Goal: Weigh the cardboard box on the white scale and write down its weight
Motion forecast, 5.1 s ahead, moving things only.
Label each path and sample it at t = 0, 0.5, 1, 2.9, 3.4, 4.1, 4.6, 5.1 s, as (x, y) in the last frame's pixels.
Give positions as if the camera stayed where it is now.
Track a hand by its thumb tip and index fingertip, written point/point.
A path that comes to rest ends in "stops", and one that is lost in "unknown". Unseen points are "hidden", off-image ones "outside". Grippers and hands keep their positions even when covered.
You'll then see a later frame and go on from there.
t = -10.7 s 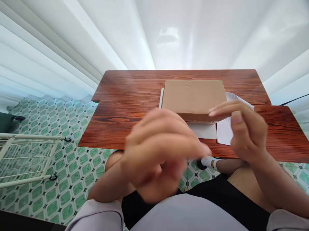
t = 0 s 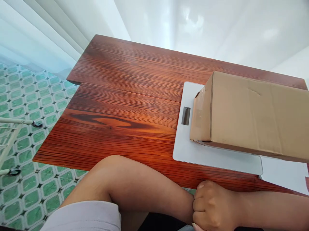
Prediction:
brown cardboard box: (256, 116) (256, 116) (256, 116) (262, 123) (266, 123) (265, 122) (265, 121) (209, 106)
right hand: (191, 226)/(203, 225) (206, 212)/(212, 217) (264, 228)/(262, 229) outside/(290, 119) unknown

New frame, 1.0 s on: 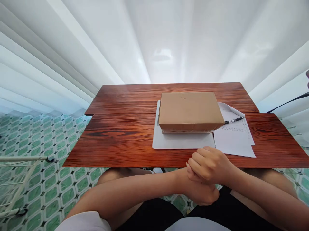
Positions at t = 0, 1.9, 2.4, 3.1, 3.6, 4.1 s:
brown cardboard box: (190, 111) (190, 112) (191, 112) (190, 111) (181, 110) (149, 108)
left hand: (212, 188)/(205, 181) (166, 117)/(161, 104) (167, 116)/(161, 103) (166, 116)/(160, 102) (153, 114)/(150, 99) (118, 116)/(117, 100)
right hand: (189, 161)/(197, 169) (221, 117)/(211, 108) unknown

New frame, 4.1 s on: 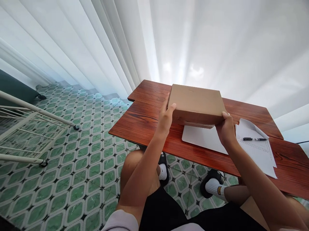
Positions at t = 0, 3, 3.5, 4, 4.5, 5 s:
brown cardboard box: (196, 105) (166, 109) (163, 108) stops
left hand: (174, 104)/(173, 93) (145, 112)/(138, 101) (146, 111)/(140, 92) (174, 113)/(180, 104) (219, 167)/(219, 165) (218, 169)/(220, 168)
right hand: (222, 112)/(214, 107) (186, 112)/(182, 104) (192, 109)/(191, 102) unknown

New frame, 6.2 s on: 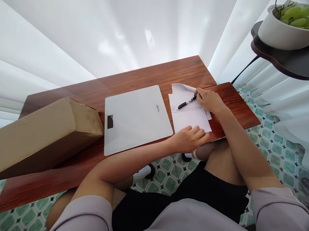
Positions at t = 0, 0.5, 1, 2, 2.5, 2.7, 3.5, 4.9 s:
black pen: (189, 101) (196, 92) (194, 112) (189, 110) stops
left hand: (200, 139)/(205, 135) (200, 138)/(203, 135) (203, 138)/(203, 137) (202, 137)/(199, 142) stops
right hand: (200, 95)/(195, 96) (201, 91)/(198, 85) (175, 108)/(177, 109) (172, 108)/(179, 114) (172, 108)/(179, 114) (172, 108)/(179, 114) (173, 108)/(179, 114) (177, 101)/(180, 102)

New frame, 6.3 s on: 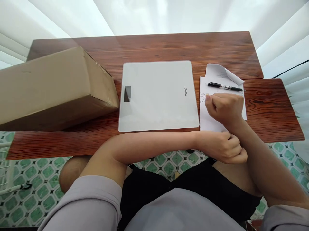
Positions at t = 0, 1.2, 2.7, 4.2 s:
brown cardboard box: (58, 90) (58, 90) (61, 94) outside
left hand: (238, 150)/(240, 149) (27, 103)/outside outside/(3, 105) outside
right hand: (207, 96)/(217, 109) (213, 92)/(218, 104) (88, 90)/(94, 83) (43, 103)/(78, 64)

